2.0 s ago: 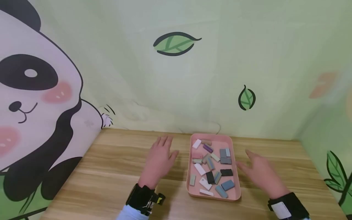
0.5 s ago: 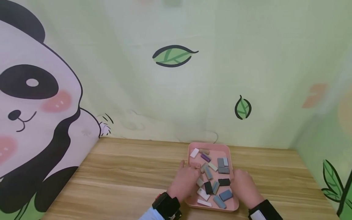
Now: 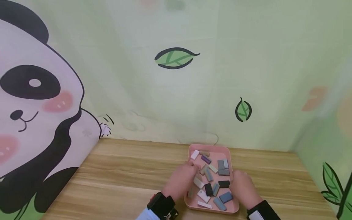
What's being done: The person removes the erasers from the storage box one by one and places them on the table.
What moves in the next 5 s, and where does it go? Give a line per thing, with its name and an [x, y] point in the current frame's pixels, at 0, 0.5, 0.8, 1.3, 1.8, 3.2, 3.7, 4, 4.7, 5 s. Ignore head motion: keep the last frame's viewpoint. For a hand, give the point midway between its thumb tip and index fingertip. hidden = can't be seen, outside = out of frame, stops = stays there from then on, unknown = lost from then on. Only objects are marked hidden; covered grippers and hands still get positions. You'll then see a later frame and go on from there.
small gray-green eraser: hidden [170, 152] [165, 159] [165, 162] [164, 163] stops
plain white eraser: [199, 182] [199, 182] [199, 182] [199, 182] [199, 182] [199, 182] [200, 181] [200, 180] [198, 167] [184, 155]
left hand: [192, 166] [170, 149] [164, 155] [163, 162] [163, 162] [194, 173] [194, 177] [194, 175] [193, 164] [181, 153]

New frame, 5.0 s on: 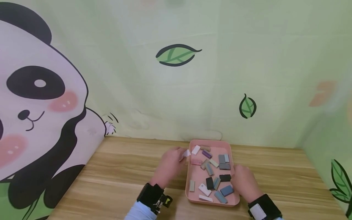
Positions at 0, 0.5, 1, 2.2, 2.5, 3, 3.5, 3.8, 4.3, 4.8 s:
plain white eraser: [186, 154] [161, 150] [158, 158] [158, 160] [157, 162] stops
left hand: [184, 151] [161, 147] [159, 156] [158, 155] [167, 147] [198, 151] [209, 164] [209, 169] [207, 171] [203, 166]

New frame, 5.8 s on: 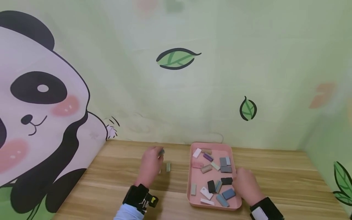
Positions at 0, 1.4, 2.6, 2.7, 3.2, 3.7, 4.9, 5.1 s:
gray-blue eraser: [161, 153] [148, 163] hidden hidden [149, 167] stops
black eraser: [211, 186] [211, 186] [211, 186] [211, 186] [211, 186] [211, 186] [215, 184] [210, 177]
left hand: [162, 149] [150, 161] [155, 152] [158, 150] [187, 152] [208, 170] [211, 180] [208, 172]

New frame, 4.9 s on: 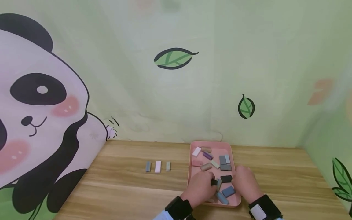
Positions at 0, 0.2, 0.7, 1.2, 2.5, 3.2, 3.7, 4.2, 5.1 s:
black eraser: [214, 182] [209, 175] [181, 155] [146, 152] [139, 163] [139, 165] stops
left hand: [210, 178] [207, 170] [182, 149] [149, 146] [142, 160] [145, 152] [188, 156] [207, 187] [205, 185]

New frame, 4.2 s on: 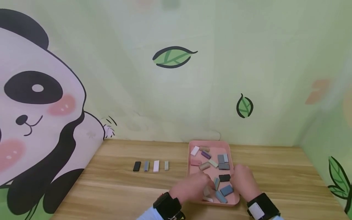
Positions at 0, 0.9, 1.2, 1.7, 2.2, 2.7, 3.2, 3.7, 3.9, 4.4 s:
white eraser with small mark: [207, 191] [207, 192] [206, 189] [195, 168] [170, 155] [141, 148] [126, 156] [128, 161] stops
left hand: [205, 186] [204, 185] [202, 182] [191, 165] [170, 152] [144, 145] [129, 154] [131, 158] stops

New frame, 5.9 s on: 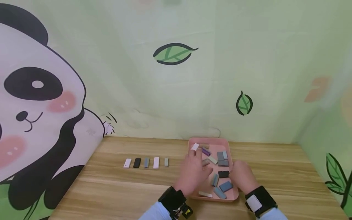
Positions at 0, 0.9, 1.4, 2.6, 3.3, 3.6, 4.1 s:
gray-blue eraser: [215, 180] [217, 178] [214, 179] [158, 167] [164, 172] [165, 172] hidden
left hand: [202, 155] [211, 175] [207, 174] [159, 162] [164, 171] [164, 171] [173, 158]

